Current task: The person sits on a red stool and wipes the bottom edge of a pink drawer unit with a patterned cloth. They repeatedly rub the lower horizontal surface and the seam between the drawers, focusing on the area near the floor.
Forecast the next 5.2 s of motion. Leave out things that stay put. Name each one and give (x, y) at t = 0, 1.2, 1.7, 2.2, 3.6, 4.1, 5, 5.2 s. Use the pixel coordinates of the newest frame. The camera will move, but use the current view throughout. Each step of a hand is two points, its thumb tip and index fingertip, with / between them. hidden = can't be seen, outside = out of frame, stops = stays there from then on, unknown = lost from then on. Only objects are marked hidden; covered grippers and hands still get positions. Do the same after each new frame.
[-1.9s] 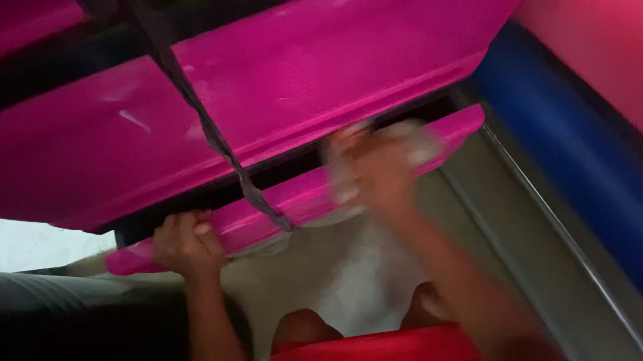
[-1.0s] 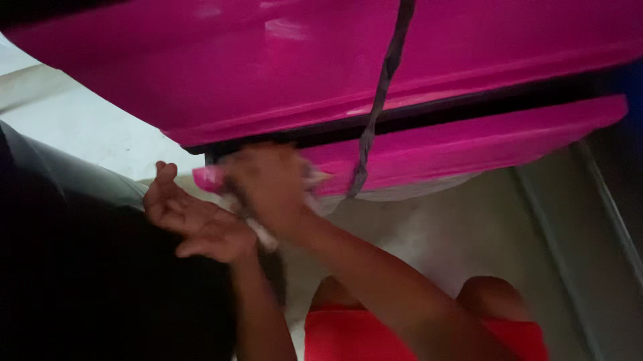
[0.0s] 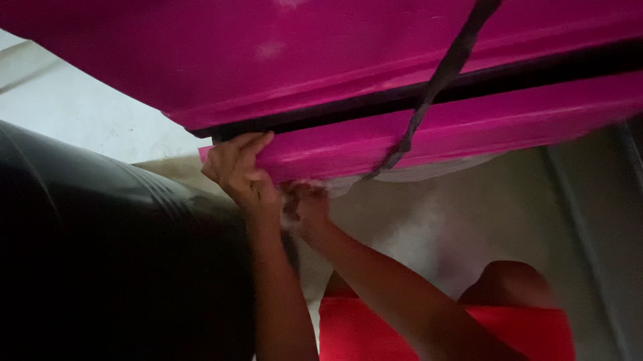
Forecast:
white and orange patterned cloth: (292, 209) (443, 187) (362, 184) (527, 156) (334, 190) (279, 216) (514, 175) (637, 99)
pink plastic drawer: (427, 134) (440, 135) (445, 131) (440, 131) (442, 136) (434, 139) (426, 141) (421, 135)
left hand: (251, 161)/(268, 134) (258, 157)/(265, 131) (262, 161)/(265, 134) (260, 156)/(260, 137) (274, 161)/(267, 137) (274, 170)/(262, 141) (326, 164)/(317, 145) (439, 142)/(442, 119)
right hand: (296, 185)/(295, 187) (439, 180)/(434, 180) (369, 176)/(365, 177) (553, 144)/(547, 147) (357, 176)/(353, 179) (319, 179)/(314, 178) (546, 159)/(534, 163) (626, 110)/(636, 100)

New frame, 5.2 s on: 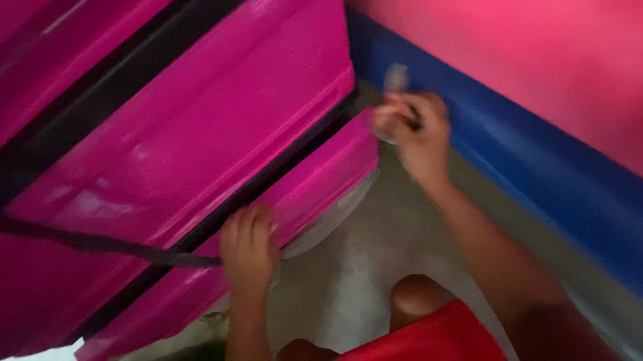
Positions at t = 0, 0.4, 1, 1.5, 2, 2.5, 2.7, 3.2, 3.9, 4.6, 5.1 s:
white and orange patterned cloth: (392, 108) (361, 136) (368, 158) (408, 144) (392, 216) (376, 216) (376, 215) (377, 199) (345, 220) (346, 215) (348, 222)
pink plastic drawer: (246, 239) (252, 239) (261, 221) (270, 209) (268, 205) (268, 210) (268, 210) (263, 225) (282, 215) (275, 209) (274, 217)
left hand: (273, 227)/(262, 211) (288, 202)/(270, 187) (284, 207)/(263, 188) (284, 205)/(261, 199) (286, 198)/(260, 188) (283, 214)/(269, 219) (284, 215)/(271, 223) (293, 271)/(276, 268) (313, 275)/(315, 268) (201, 303)/(215, 282) (190, 323)/(212, 289)
right hand: (391, 120)/(393, 109) (358, 136)/(361, 122) (395, 124)/(390, 120) (409, 139)/(403, 138) (383, 172)/(383, 172) (368, 171)/(363, 184) (366, 166)/(363, 174) (369, 147)/(368, 151) (358, 162)/(348, 169) (352, 156)/(348, 151) (353, 160)/(347, 158)

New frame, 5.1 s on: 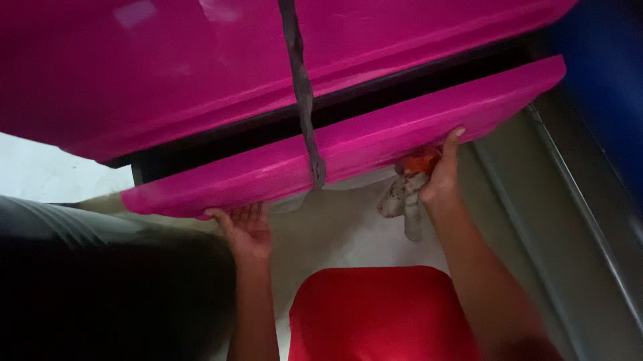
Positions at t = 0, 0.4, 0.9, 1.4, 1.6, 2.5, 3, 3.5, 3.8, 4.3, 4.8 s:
white and orange patterned cloth: (408, 189) (407, 186) (410, 181) (409, 157) (412, 170) (410, 196) (404, 169) (400, 177) (397, 155) (400, 164) (404, 172)
pink plastic drawer: (347, 146) (345, 146) (344, 145) (337, 129) (348, 133) (350, 166) (350, 132) (341, 139) (338, 127) (340, 128) (349, 130)
left hand: (207, 213)/(230, 194) (202, 206)/(223, 191) (202, 206)/(219, 191) (201, 180)/(219, 170) (205, 182)/(221, 174) (208, 237)/(229, 216) (200, 203)/(222, 180) (192, 208)/(214, 184) (192, 197)/(214, 171) (198, 202)/(224, 176) (201, 204)/(224, 183)
right hand: (464, 124)/(433, 126) (461, 123)/(435, 128) (459, 120)/(429, 120) (454, 96)/(434, 105) (460, 103)/(438, 111) (463, 136)/(431, 134) (460, 113)/(431, 106) (455, 117)/(429, 111) (450, 98)/(436, 100) (455, 106)/(436, 101) (462, 114)/(449, 107)

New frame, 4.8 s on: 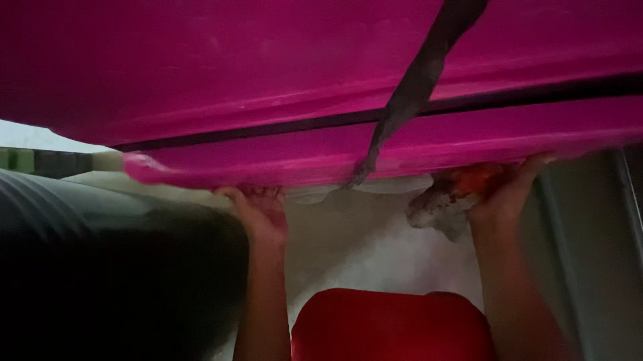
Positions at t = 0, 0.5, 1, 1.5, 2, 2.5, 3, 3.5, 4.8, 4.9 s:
white and orange patterned cloth: (452, 201) (453, 195) (460, 201) (462, 208) (558, 177) (548, 190) (531, 175) (516, 172) (422, 248) (409, 232)
pink plastic drawer: (407, 146) (418, 139) (420, 148) (426, 156) (458, 136) (449, 150) (437, 144) (422, 141) (393, 133) (393, 133)
left hand: (216, 192)/(244, 169) (213, 193)/(231, 165) (212, 192)/(233, 161) (211, 202)/(229, 167) (229, 177)/(235, 148) (218, 190)/(230, 161) (225, 166)/(239, 144) (226, 164)/(240, 144) (314, 211)/(311, 191) (314, 211)/(313, 196)
right hand: (554, 155)/(521, 135) (559, 139)/(512, 128) (553, 154)/(499, 143) (538, 163)/(503, 158) (607, 123)/(614, 101) (590, 131)/(619, 105) (587, 113)/(619, 95) (564, 120)/(622, 96) (413, 200)/(407, 193) (409, 194)/(402, 179)

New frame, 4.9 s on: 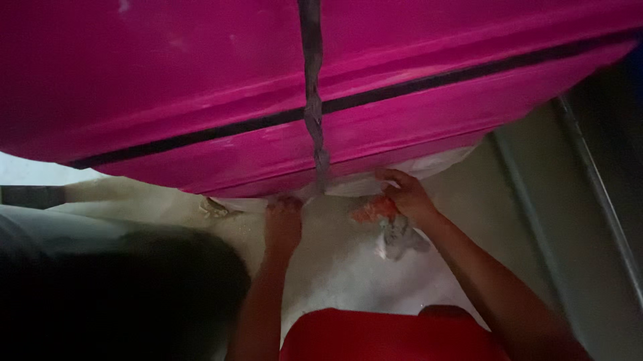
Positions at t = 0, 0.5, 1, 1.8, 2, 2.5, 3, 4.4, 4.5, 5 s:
white and orange patterned cloth: (390, 226) (388, 216) (449, 211) (423, 199) (419, 226) (406, 213) (388, 203) (425, 194) stops
left hand: (297, 215)/(295, 200) (271, 217)/(263, 194) (232, 217)/(226, 215) (258, 217)/(239, 199) (275, 216)/(271, 198) (284, 219)/(284, 199) (277, 192)/(276, 188) (198, 191)/(202, 185) (185, 192)/(197, 182) (189, 197)/(206, 185)
right hand: (385, 188)/(378, 174) (383, 206)/(392, 165) (449, 212)/(469, 153) (424, 186)/(429, 166) (407, 178)/(402, 157) (407, 168)/(400, 171) (409, 160)/(401, 162) (458, 141)/(468, 135) (459, 140)/(467, 135) (453, 148)/(457, 143)

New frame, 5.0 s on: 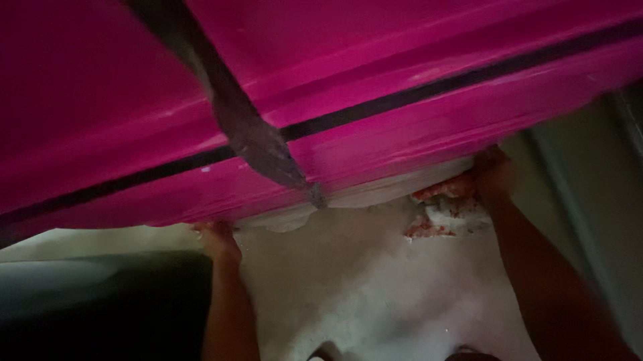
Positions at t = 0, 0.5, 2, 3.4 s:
white and orange patterned cloth: (446, 207) (428, 219) (410, 283) (409, 289)
left hand: (190, 223)/(209, 205) (287, 241)/(280, 226) (371, 228)/(333, 197) (370, 229)/(337, 197)
right hand: (481, 150)/(485, 143) (457, 174)/(455, 168) (383, 220)/(413, 179) (379, 229)/(409, 186)

